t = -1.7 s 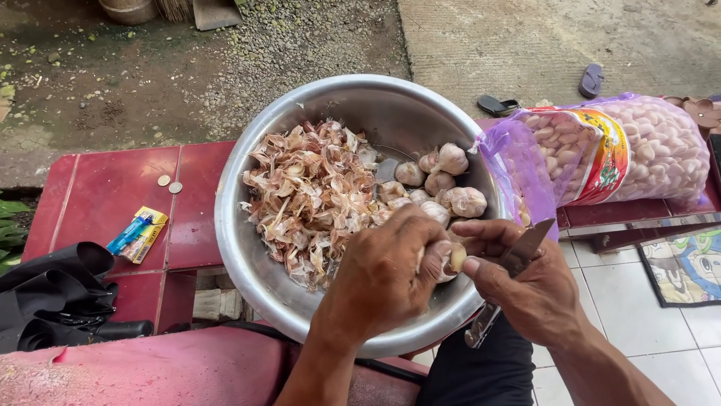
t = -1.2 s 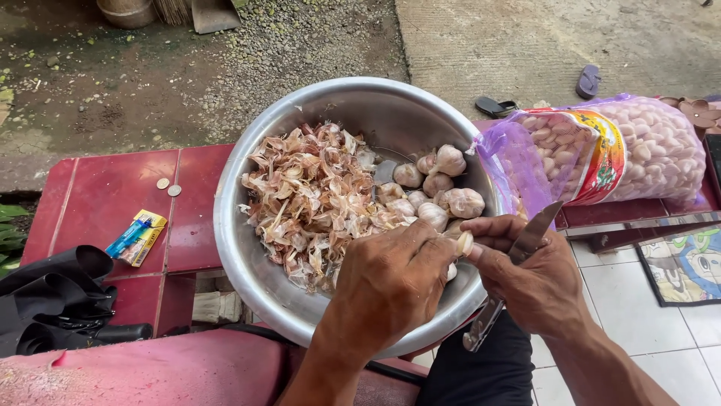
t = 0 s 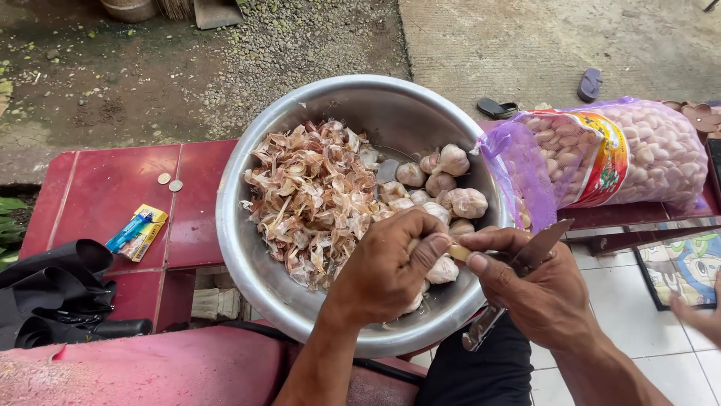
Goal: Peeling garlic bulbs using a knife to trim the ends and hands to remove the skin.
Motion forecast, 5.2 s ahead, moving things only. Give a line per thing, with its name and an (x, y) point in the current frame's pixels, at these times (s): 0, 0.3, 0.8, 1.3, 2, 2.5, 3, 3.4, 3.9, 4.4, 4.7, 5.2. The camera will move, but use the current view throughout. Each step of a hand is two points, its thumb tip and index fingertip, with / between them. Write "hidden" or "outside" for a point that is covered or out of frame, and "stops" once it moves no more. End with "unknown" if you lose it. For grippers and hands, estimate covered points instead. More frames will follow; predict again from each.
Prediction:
small kitchen knife: (517, 277) (523, 275) (519, 282) (519, 282) (537, 276) (537, 281) (534, 285) (510, 293) (521, 271) (526, 277) (529, 278) (542, 274)
garlic clove: (458, 253) (464, 249) (467, 261) (463, 260) (479, 259) (486, 258) (489, 259) (484, 251) (473, 253) (488, 246) (490, 246) (495, 235)
left hand: (445, 239)/(439, 252) (452, 248)/(460, 236) (455, 260)/(451, 273) (446, 257)/(442, 270) (448, 260)/(448, 275) (455, 250)/(472, 226) (468, 247)/(464, 254) (497, 268)/(482, 241) (452, 236)/(451, 248) (470, 262)/(480, 218) (466, 260)/(467, 253) (464, 254)/(454, 256)
right hand: (472, 260)/(464, 244) (477, 257)/(471, 243) (477, 262)/(466, 247) (468, 274)/(458, 252) (487, 268)/(477, 251) (491, 265)/(479, 236) (501, 268)/(498, 249) (499, 262)/(494, 237) (483, 260)/(486, 238) (496, 257)/(496, 234) (501, 254)/(502, 234) (505, 246)/(510, 234)

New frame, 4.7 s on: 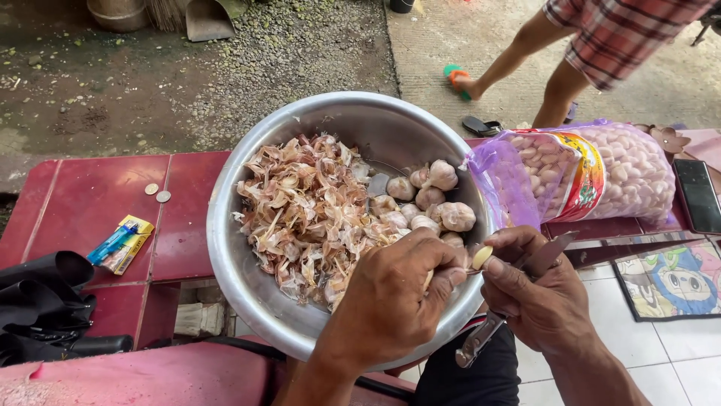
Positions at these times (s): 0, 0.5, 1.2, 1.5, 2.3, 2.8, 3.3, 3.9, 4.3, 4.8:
small kitchen knife: (518, 289) (530, 285) (582, 236) (632, 251) (631, 272) (626, 245) (561, 255) (470, 269) (447, 248) (437, 253)
garlic clove: (481, 257) (485, 247) (531, 202) (571, 216) (580, 235) hidden hidden hidden hidden hidden
garlic clove: hidden hidden hidden hidden hidden (344, 222) (368, 246) hidden hidden hidden
left hand: (461, 271)/(462, 264) (457, 266)/(447, 267) (425, 250)/(425, 230) (468, 249)/(465, 234) (503, 181)/(482, 197) (357, 238)/(358, 214) (394, 294)/(400, 236) (370, 258)/(387, 223) (381, 226)/(392, 245) (394, 220)/(388, 246)
right hand: (492, 265)/(492, 246) (495, 257)/(499, 246) (540, 206)/(543, 203) (582, 221)/(583, 216) (588, 238)/(588, 233) (565, 176)/(551, 176) (410, 280)/(396, 241) (398, 260)/(406, 239) (393, 245)/(402, 226) (407, 249)/(409, 230)

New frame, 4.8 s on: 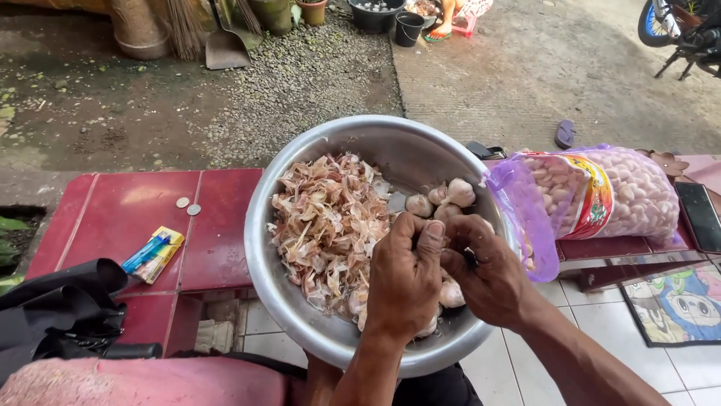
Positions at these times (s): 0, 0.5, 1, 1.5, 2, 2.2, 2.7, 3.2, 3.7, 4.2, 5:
small kitchen knife: (471, 257) (497, 259) (495, 253) (510, 254) (506, 271) (509, 274) (511, 279) (513, 281) (521, 284) (521, 281) (531, 282)
garlic clove: hidden (458, 246) (448, 239) (444, 228) (461, 236) (465, 232) (465, 238) (465, 245) (465, 255) (472, 247) (476, 257)
left hand: (435, 224)/(429, 248) (413, 217)/(428, 225) (453, 237)/(446, 225) (433, 225)/(433, 228) (411, 218)/(415, 200) (457, 254)/(452, 223) (450, 247)/(450, 248) (487, 283)/(452, 206) (450, 246)/(446, 256) (439, 234)/(450, 236) (464, 245)/(468, 263)
right hand: (442, 253)/(443, 236) (459, 258)/(469, 243) (453, 244)/(459, 238) (463, 245)/(455, 228) (474, 241)/(463, 220) (477, 238)/(470, 217) (476, 249)/(467, 229) (479, 249)/(475, 236) (474, 266)/(465, 241) (488, 258)/(466, 225) (494, 259)/(476, 239)

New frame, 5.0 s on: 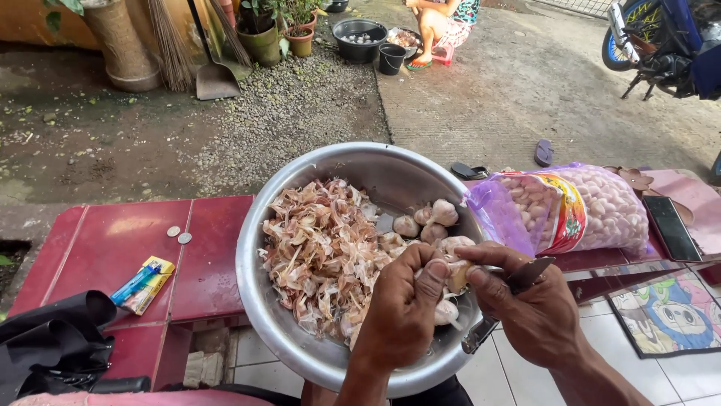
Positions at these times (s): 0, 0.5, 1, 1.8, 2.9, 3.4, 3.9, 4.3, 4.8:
small kitchen knife: (509, 295) (514, 294) (508, 302) (508, 306) (564, 292) (569, 267) (463, 281) (479, 317) (483, 320)
garlic clove: (457, 274) (461, 270) (466, 272) (461, 278) (522, 250) hidden hidden hidden hidden
garlic clove: hidden hidden hidden hidden hidden (387, 261) (421, 260) (437, 268) (453, 262)
left hand: (445, 263)/(450, 280) (452, 268)/(452, 264) (444, 260)/(438, 279) (433, 268)/(432, 266) (431, 258)/(429, 248) (390, 274)/(388, 242) (403, 252)/(409, 252) (429, 256)/(434, 255) (444, 263)/(442, 266)
right hand: (474, 276)/(457, 257) (469, 275)/(466, 260) (464, 293)/(463, 241) (466, 294)/(457, 265) (526, 253)/(521, 246) (539, 224)/(531, 216) (415, 280)/(416, 249) (447, 270)/(441, 261) (459, 276)/(462, 259)

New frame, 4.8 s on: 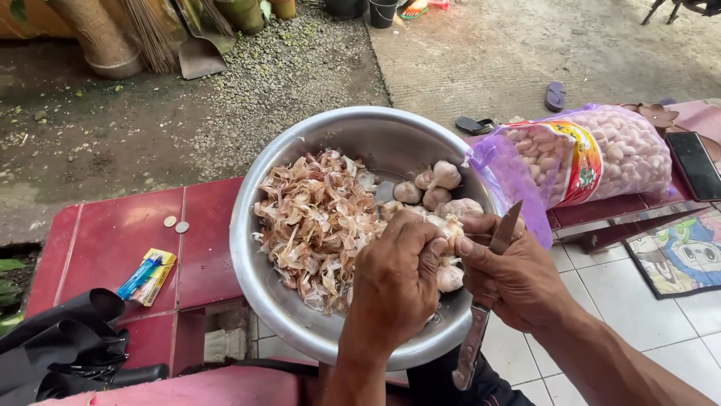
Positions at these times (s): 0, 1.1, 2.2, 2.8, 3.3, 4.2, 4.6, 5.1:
small kitchen knife: (488, 291) (494, 301) (518, 264) (527, 266) (484, 275) (509, 291) (513, 296) (535, 277)
garlic clove: (452, 235) (456, 258) (460, 260) (463, 261) (445, 250) (451, 264) (453, 277) (472, 258)
left hand: (439, 239)/(439, 241) (440, 246)/(436, 254) (431, 280)/(459, 247) (448, 263)/(447, 275) (430, 265)/(431, 265) (432, 278)/(440, 272) (432, 283)/(424, 295) (459, 264)/(459, 265)
right hand: (460, 247)/(463, 229) (460, 273)/(464, 253) (463, 273)/(474, 266) (469, 265)/(455, 253) (452, 268)/(447, 244) (462, 277)/(455, 252) (465, 288)/(456, 265) (477, 270)/(475, 247)

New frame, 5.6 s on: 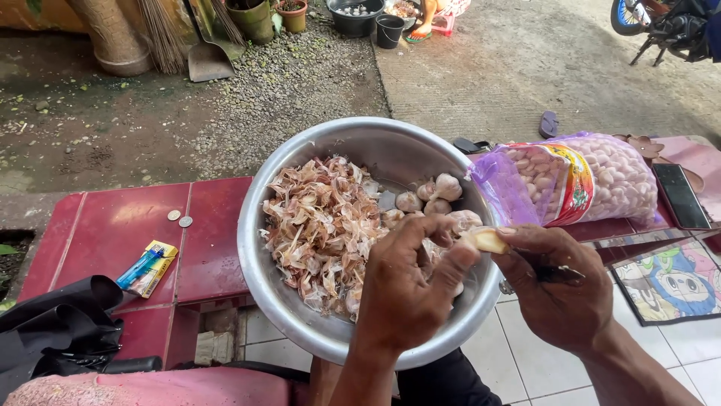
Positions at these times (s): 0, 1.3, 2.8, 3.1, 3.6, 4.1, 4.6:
small kitchen knife: (552, 274) (606, 251) (476, 384) (502, 358) (462, 271) (466, 258) (465, 269)
garlic clove: (486, 240) (566, 208) hidden hidden hidden hidden hidden
garlic clove: hidden hidden (423, 232) (408, 227) (438, 233) (456, 234) (453, 252)
left hand: (468, 251)/(455, 229) (374, 247)/(371, 249) (431, 241)/(419, 220) (408, 240)/(411, 211) (434, 240)/(440, 228) (455, 248)/(456, 229) (460, 255)/(455, 247)
right hand: (501, 257)/(506, 236) (574, 202)/(570, 202) (457, 393)/outside (526, 360)/(449, 350) (467, 286)/(456, 239) (472, 274)/(454, 231) (474, 284)/(448, 251)

